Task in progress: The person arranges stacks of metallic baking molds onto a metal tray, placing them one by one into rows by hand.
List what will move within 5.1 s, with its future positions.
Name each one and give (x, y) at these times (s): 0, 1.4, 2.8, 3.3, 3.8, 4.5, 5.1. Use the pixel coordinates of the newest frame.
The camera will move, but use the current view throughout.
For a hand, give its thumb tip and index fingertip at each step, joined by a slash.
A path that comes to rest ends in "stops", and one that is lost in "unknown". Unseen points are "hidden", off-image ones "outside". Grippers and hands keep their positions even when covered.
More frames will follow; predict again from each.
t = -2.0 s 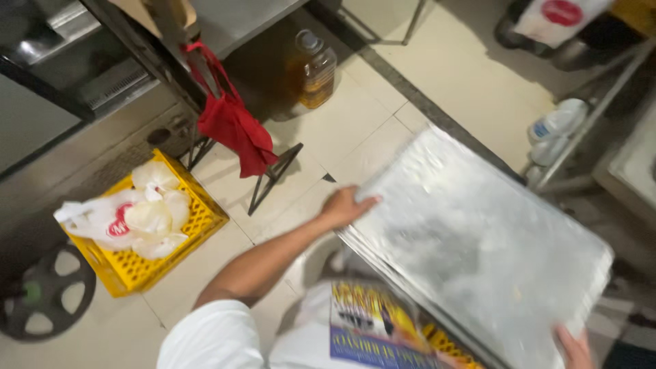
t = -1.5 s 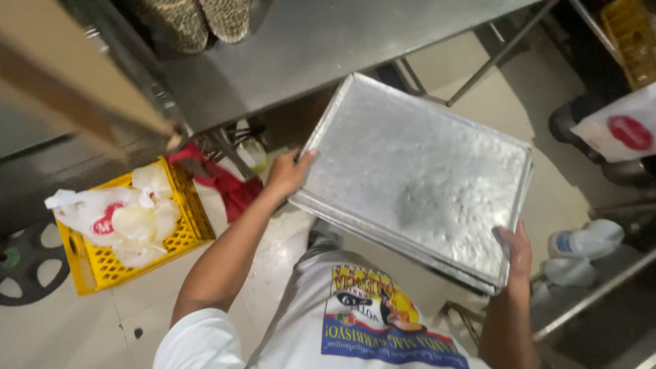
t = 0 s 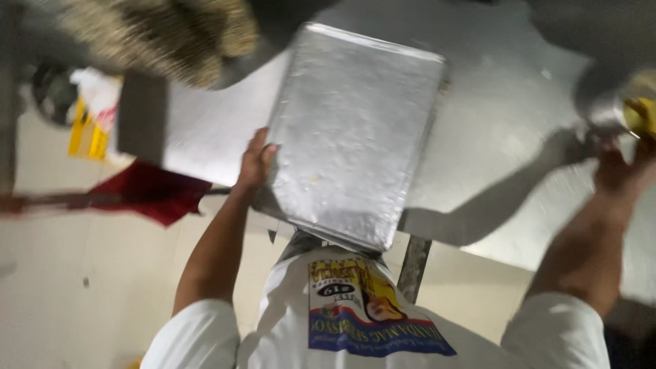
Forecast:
stack of metal trays: (354, 135) (343, 150) stops
metal cup with brush: (625, 115) (592, 79) stops
small stack of fluted molds: hidden hidden (236, 113) (235, 117) (244, 125) (226, 133) (249, 144)
fluted metal mold: hidden hidden (278, 83) (371, 66) stops
left hand: (275, 143)/(267, 125) (179, 73)/(91, 28) (217, 131)/(212, 110) (220, 138)/(216, 105) (223, 141)/(226, 113) (209, 147)/(207, 123) (231, 159)/(233, 127)

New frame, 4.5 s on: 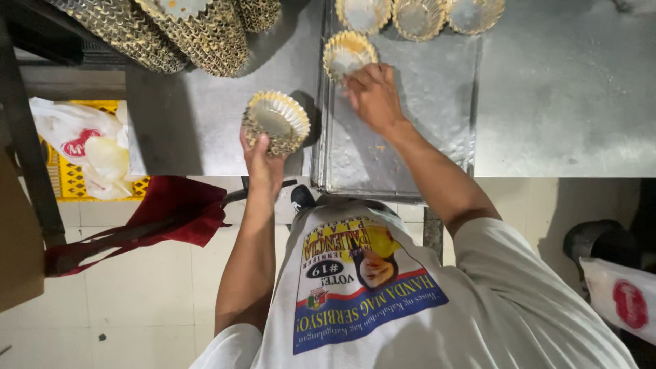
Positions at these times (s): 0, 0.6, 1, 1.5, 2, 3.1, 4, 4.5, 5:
small stack of fluted molds: (276, 123) (310, 127) (325, 128) (330, 130) (334, 148) hidden hidden hidden hidden
small stack of fluted molds: hidden hidden hidden hidden hidden hidden (179, 2) outside (235, 122)
fluted metal mold: hidden hidden (410, 91) (461, 70) (461, 70) (461, 70) (461, 70) (461, 70) hidden
fluted metal mold: hidden hidden hidden hidden hidden (327, 147) (342, 126) (349, 114) (349, 114)
left hand: (269, 141)/(246, 119) (302, 147)/(282, 115) (323, 146)/(300, 112) (323, 149)/(305, 114) (320, 167)/(321, 123) (307, 148)/(311, 139) (243, 81)/(226, 62) (237, 79)/(224, 53) (223, 141)/(248, 114)
right hand: (341, 101)/(342, 90) (388, 109)/(393, 103) (415, 123)/(412, 119) (340, 168)/(340, 154) (347, 178)/(342, 176) (457, 156)/(458, 153) (206, 49)/(194, 25) (184, 16)/(183, 13) (234, 169)/(239, 157)

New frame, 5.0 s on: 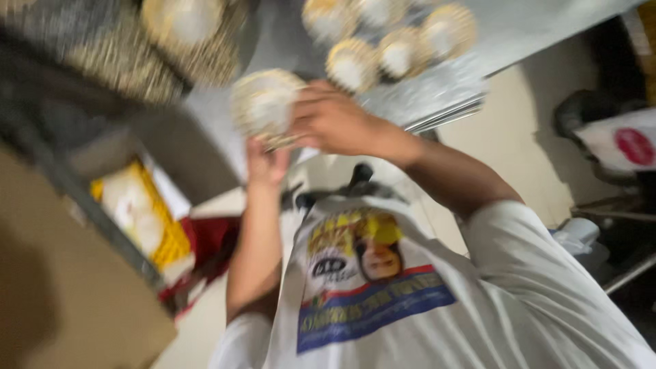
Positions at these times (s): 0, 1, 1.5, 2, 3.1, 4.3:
metal baking tray: (392, 46) (392, 46) (392, 46) (392, 46) (392, 46) (400, 78)
small stack of fluted molds: (269, 106) (345, 146) (342, 166) (288, 152) (259, 158) (280, 146)
fluted metal mold: hidden hidden hidden (442, 87) (454, 51) (603, 49)
left hand: (261, 133)/(266, 104) (332, 166)/(317, 143) (338, 194)/(316, 168) (282, 179)/(276, 146) (236, 176)/(240, 164) (362, 156)/(351, 138)
right hand: (295, 144)/(294, 130) (378, 160)/(377, 153) (370, 187)/(365, 178) (490, 106)/(483, 100) (471, 72)/(465, 76) (488, 93)/(487, 92)

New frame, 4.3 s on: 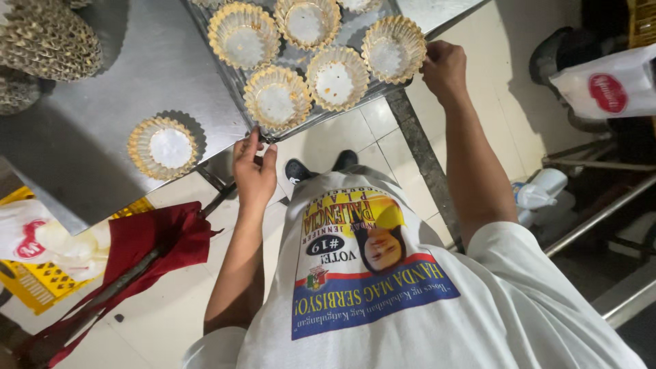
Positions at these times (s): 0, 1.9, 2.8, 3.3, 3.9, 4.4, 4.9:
metal baking tray: (313, 46) outside stops
small stack of fluted molds: hidden hidden outside outside outside outside (13, 43)
fluted metal mold: hidden hidden (198, 18) outside outside stops
left hand: (273, 147)/(258, 127) (282, 183)/(276, 176) (196, 38)/(185, 18) outside outside (87, 56)/(1, 67) (114, 110)/(30, 88)
right hand: (421, 55)/(421, 54) (301, 108)/(291, 100) outside outside outside (47, 50)/(12, 31) (100, 82)/(73, 54)

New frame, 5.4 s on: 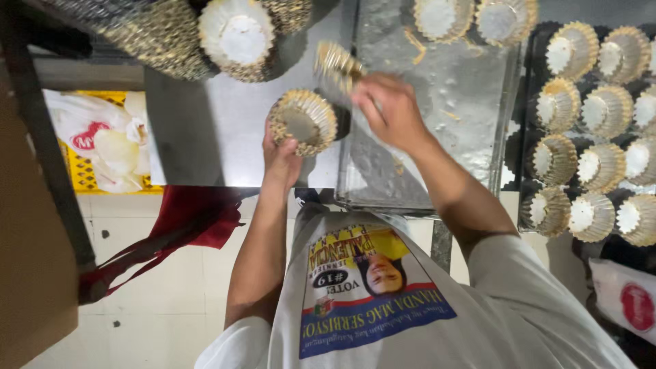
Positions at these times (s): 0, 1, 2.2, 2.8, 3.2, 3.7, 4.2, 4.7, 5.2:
small stack of fluted molds: (302, 122) (333, 129) hidden hidden hidden hidden hidden hidden hidden
small stack of fluted molds: (237, 36) (237, 36) (237, 36) (237, 36) (237, 36) (243, 80) (249, 97) (317, 173) (342, 180)
fluted metal mold: (339, 70) (379, 25) (379, 25) (379, 25) (379, 25) (379, 25) (379, 25) hidden hidden
fluted metal mold: hidden hidden (398, 141) (468, 144) (480, 140) stops
fluted metal mold: hidden hidden hidden hidden hidden hidden hidden (348, 149) (425, 135)
left hand: (293, 141)/(284, 105) (317, 145)/(307, 111) (392, 141)/(392, 121) (408, 142)/(408, 130) (295, 165)/(301, 152) (267, 134)/(210, 105) (275, 140)/(196, 92) (298, 184)/(299, 135) (320, 193)/(311, 164)
right hand: (359, 97)/(359, 97) (350, 132)/(353, 115) (493, 109)/(495, 107) (477, 171)/(475, 165) (311, 125)/(310, 105) (255, 115)/(247, 103) (263, 144)/(270, 126) (346, 199)/(351, 191) (365, 205)/(368, 190)

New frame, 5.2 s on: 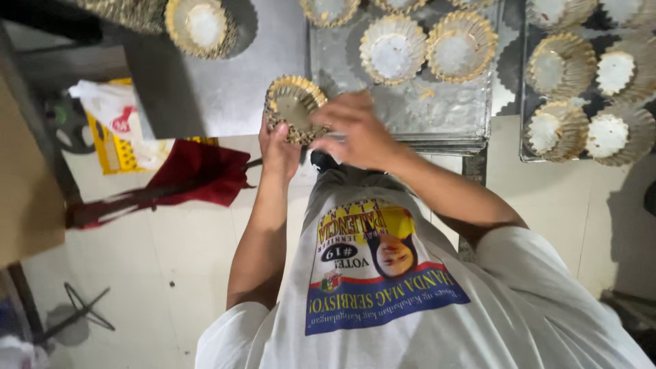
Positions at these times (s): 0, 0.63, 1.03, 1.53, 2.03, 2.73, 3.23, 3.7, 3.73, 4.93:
metal baking tray: (402, 56) (402, 56) (402, 56) (402, 56) (402, 56) (402, 56) (398, 57) (396, 50) (398, 49) (623, 37)
small stack of fluted molds: (295, 109) (269, 131) (274, 145) (309, 175) hidden hidden hidden hidden hidden hidden
fluted metal mold: (330, 8) hidden hidden hidden hidden hidden outside (328, 16) (329, 17) outside
fluted metal mold: (400, 4) hidden hidden hidden hidden hidden hidden (397, 3) (397, 4) outside
fluted metal mold: (460, 46) (460, 46) (460, 46) (460, 46) (460, 46) (460, 46) (461, 51) (466, 59) (467, 58) outside
fluted metal mold: (393, 49) (393, 49) (393, 49) (393, 49) (393, 49) (393, 49) (393, 46) (394, 66) (395, 67) (613, 51)
fluted metal mold: hidden (330, 61) (330, 61) (330, 61) (330, 61) (330, 61) (330, 54) (329, 84) (330, 85) (542, 65)
fluted metal mold: hidden hidden (330, 117) (334, 116) (334, 116) (401, 122) (398, 116) (406, 137) (407, 137) (607, 129)
fluted metal mold: hidden hidden hidden hidden (466, 115) (469, 117) (467, 117) (477, 129) (480, 129) outside
fluted metal mold: hidden hidden hidden hidden (303, 158) (330, 120) (338, 115) (342, 144) (342, 144) (531, 131)
left hand: (284, 129)/(280, 104) (269, 147)/(267, 116) (261, 160)/(266, 128) (304, 194)/(309, 142) (274, 180)/(284, 153) (297, 115)/(305, 120) (313, 135)/(316, 128) (316, 165)/(321, 146) (317, 168)/(321, 149) (497, 152)/(507, 130)
right hand: (322, 133)/(324, 117) (281, 157)/(282, 141) (305, 165)/(309, 152) (319, 207)/(315, 199) (436, 155)/(437, 142) (407, 163)/(408, 144) (495, 140)/(495, 130) (501, 142)/(501, 130) (502, 143)/(500, 131) outside

